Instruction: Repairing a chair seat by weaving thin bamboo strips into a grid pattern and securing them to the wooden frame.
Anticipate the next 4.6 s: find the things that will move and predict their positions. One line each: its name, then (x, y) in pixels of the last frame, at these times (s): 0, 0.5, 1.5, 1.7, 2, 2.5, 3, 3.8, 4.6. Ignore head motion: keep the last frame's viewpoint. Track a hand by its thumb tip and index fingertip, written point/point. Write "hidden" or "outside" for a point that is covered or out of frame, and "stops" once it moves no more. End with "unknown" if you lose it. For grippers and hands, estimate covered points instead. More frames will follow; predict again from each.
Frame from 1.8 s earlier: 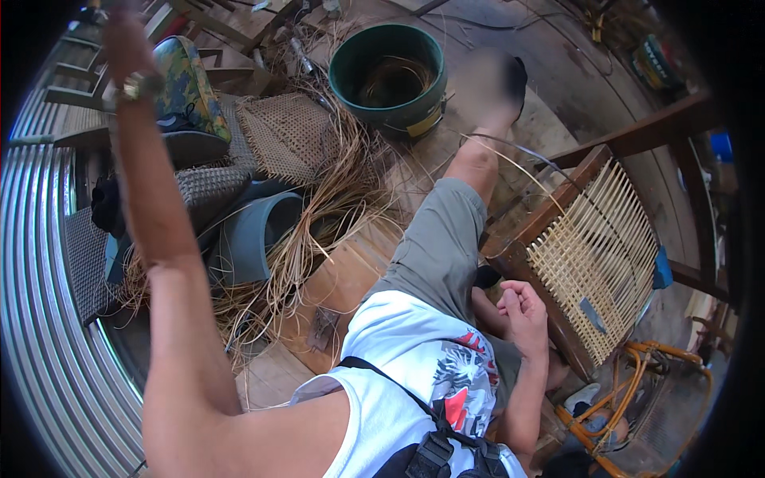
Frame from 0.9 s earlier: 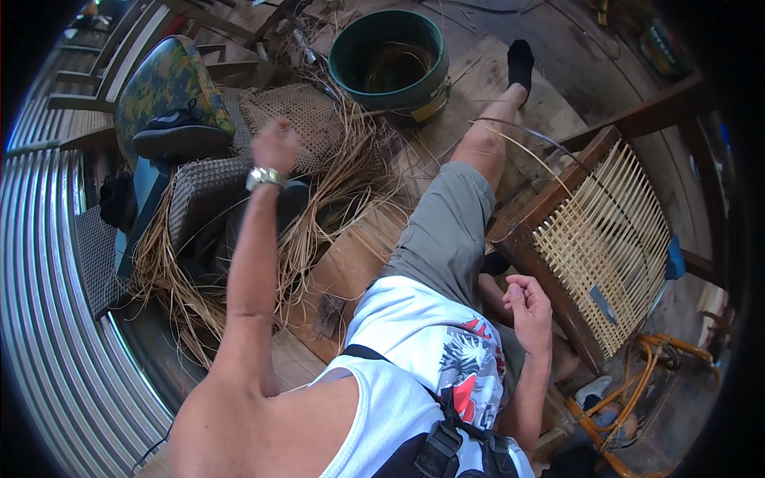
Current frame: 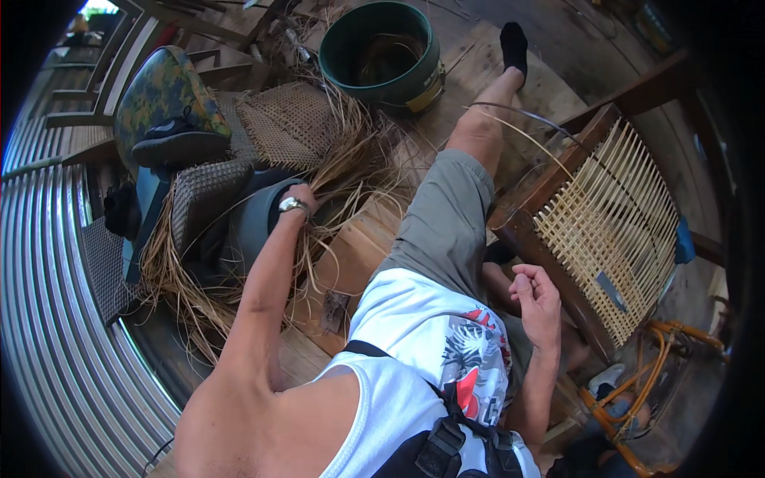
tied bundle of bamboo strips: (331, 185) (326, 192) (330, 191) (333, 193) (339, 196) (335, 207) (321, 205) (384, 196) (384, 196)
single long bamboo strip: hidden hidden hidden hidden (377, 195) (391, 182) (500, 220) (543, 228) (587, 185)
left hand: (313, 198)/(305, 197) (331, 167)/(349, 166) (344, 169)/(369, 165) (345, 167)/(370, 166) (344, 169)/(367, 167) (330, 169)/(338, 170) (313, 159)/(312, 161) (462, 259)/(478, 204) outside
right hand: (521, 275)/(516, 270) (466, 240)/(466, 232) (365, 208)/(366, 192) (377, 204)/(377, 195) (386, 201)/(383, 200) (439, 204)/(431, 197) (684, 315)/(685, 309) (480, 246)/(477, 239) (625, 341)/(622, 341)

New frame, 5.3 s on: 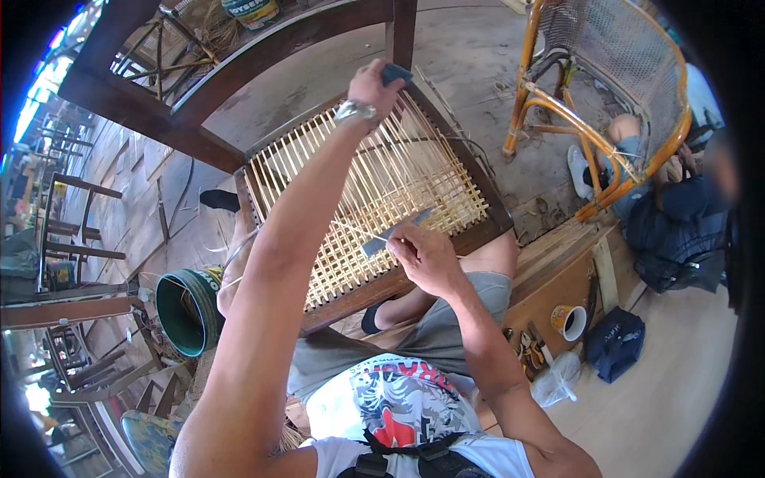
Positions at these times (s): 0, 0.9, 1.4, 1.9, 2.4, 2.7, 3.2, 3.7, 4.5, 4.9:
single long bamboo strip: (356, 231) (253, 188) (278, 293) (227, 259) (166, 210) (231, 238) (250, 246) (267, 253) (520, 175) (555, 171)
blue cloth: (394, 74) (163, 190) (150, 230) (139, 278) (175, 236) (147, 224) (133, 303) (211, 246) (367, 85) (406, 101)
left hand: (403, 82)/(387, 64) (154, 181)/(154, 189) (119, 364)/(114, 366) (125, 286)/(134, 262) (177, 230)/(186, 212) (143, 210)/(151, 220) (124, 302)/(129, 300) (210, 229)/(212, 240) (391, 94)/(350, 64) (416, 120)/(389, 78)
right hand: (394, 243)/(398, 242) (305, 201)/(305, 196) (595, 127)/(594, 126) outside (156, 184)/(145, 189) (301, 260)/(300, 261) (584, 113)/(575, 104) (312, 252)/(312, 248) (517, 199)/(509, 198) (628, 230)/(628, 219)

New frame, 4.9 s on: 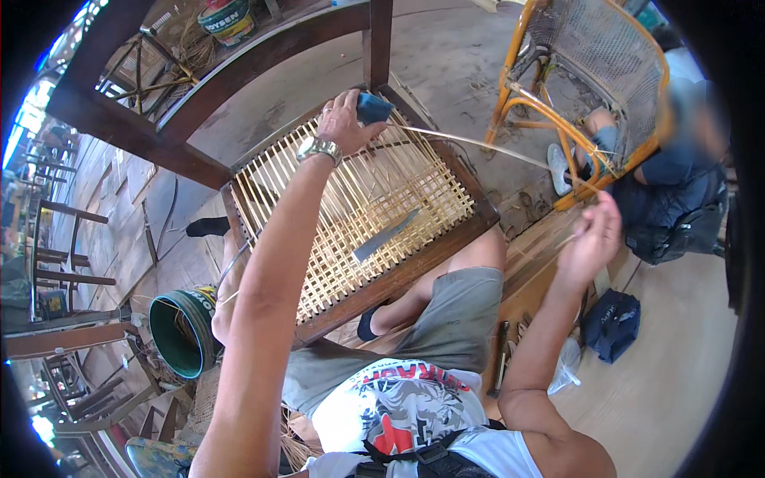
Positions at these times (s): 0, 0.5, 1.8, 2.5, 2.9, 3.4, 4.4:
single long bamboo strip: (526, 159) (380, 155) (269, 328) (271, 329) (271, 334) (293, 328) (317, 317)
left hand: (384, 125)/(354, 87) (330, 119)/(313, 103) (213, 348)/(207, 338) (217, 347)/(221, 347) (216, 354)/(219, 354) (214, 357)/(217, 356) (240, 355)/(246, 353)
right hand: (605, 206)/(604, 195) (427, 185)/(420, 166) (392, 273)/(396, 272) (412, 254)/(420, 254) (412, 254)/(420, 253) (443, 247)/(456, 242) (467, 211)/(482, 215)

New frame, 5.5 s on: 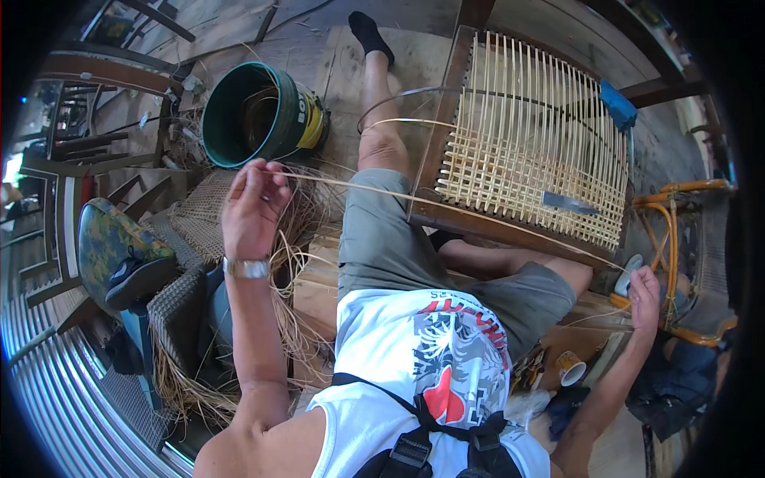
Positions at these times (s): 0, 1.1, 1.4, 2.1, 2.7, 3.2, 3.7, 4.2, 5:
single long bamboo strip: (442, 206) (447, 262) (495, 141) (518, 269) (536, 260) (587, 239) (535, 250) (558, 210) (558, 232)
white-handled knife: hidden hidden hidden (558, 377) (538, 363) (589, 384) (603, 297) (576, 282) (551, 274)
left hand: (251, 172)/(266, 162) (331, 123)/(332, 123) (479, 89)/(479, 81) (554, 216)/(551, 213) (564, 145)/(568, 149) (563, 112)/(569, 113) (558, 221)/(548, 220) (541, 218)/(535, 218) (526, 239)/(525, 236)
right hand: (640, 275)/(641, 283) (625, 223)/(633, 209) (524, 202)/(522, 198) (590, 372)/(586, 370) (523, 378)/(535, 371) (568, 376)/(581, 373) (599, 286)/(595, 262) (574, 263)/(567, 246) (545, 249)/(538, 231)

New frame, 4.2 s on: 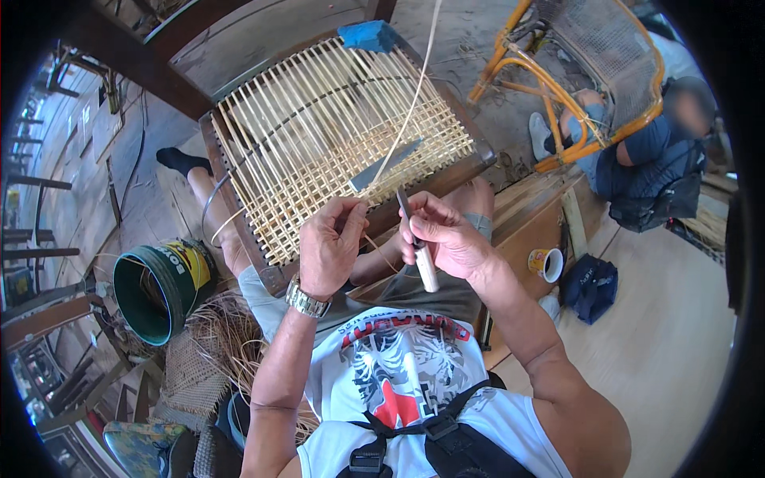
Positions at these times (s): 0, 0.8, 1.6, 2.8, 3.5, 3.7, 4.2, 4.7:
single long bamboo strip: (373, 185) (387, 203) (371, 241) (330, 219) (367, 191) (353, 216) (389, 162) (370, 187)
white-handled knife: (417, 241) (400, 249) (450, 214) (408, 226) (464, 122) (419, 144) (437, 142) (463, 185)
left hand: (361, 208)/(361, 210) (362, 238)/(360, 235) (318, 312)/(319, 309) (316, 305)/(320, 308) (254, 308)/(243, 278) (231, 218)/(226, 197) (373, 186)/(373, 179) (366, 188)/(372, 190)
right hand: (419, 216)/(400, 209) (388, 227)/(373, 218) (441, 185)/(429, 179) (372, 205)/(362, 210) (426, 96)/(427, 100) (371, 142)/(374, 149) (396, 133)/(400, 140) (459, 148)/(442, 159)

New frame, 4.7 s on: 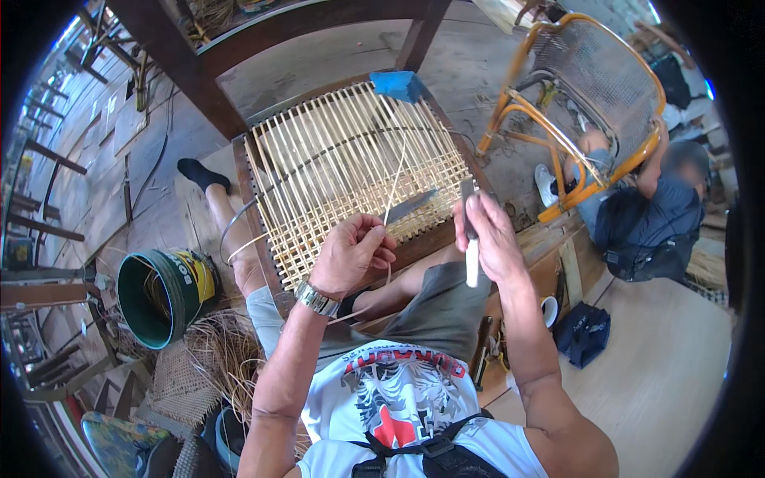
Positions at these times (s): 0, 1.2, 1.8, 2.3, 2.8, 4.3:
single long bamboo strip: (386, 227) (378, 277) (309, 309) (345, 282) (378, 301) hidden
white-handled knife: (471, 233) (435, 271) (501, 239) (413, 230) (412, 253) (504, 329)
left hand: (382, 228)/(387, 230) (361, 297)/(362, 292) (305, 323)/(308, 322) (338, 301)/(337, 300) (371, 266)/(361, 253) (133, 157)/(134, 140)
right hand: (470, 198)/(453, 207) (421, 246)/(411, 239) (490, 188)/(486, 190) (378, 207)/(377, 210) (378, 227)/(381, 233) (493, 327)/(496, 322)

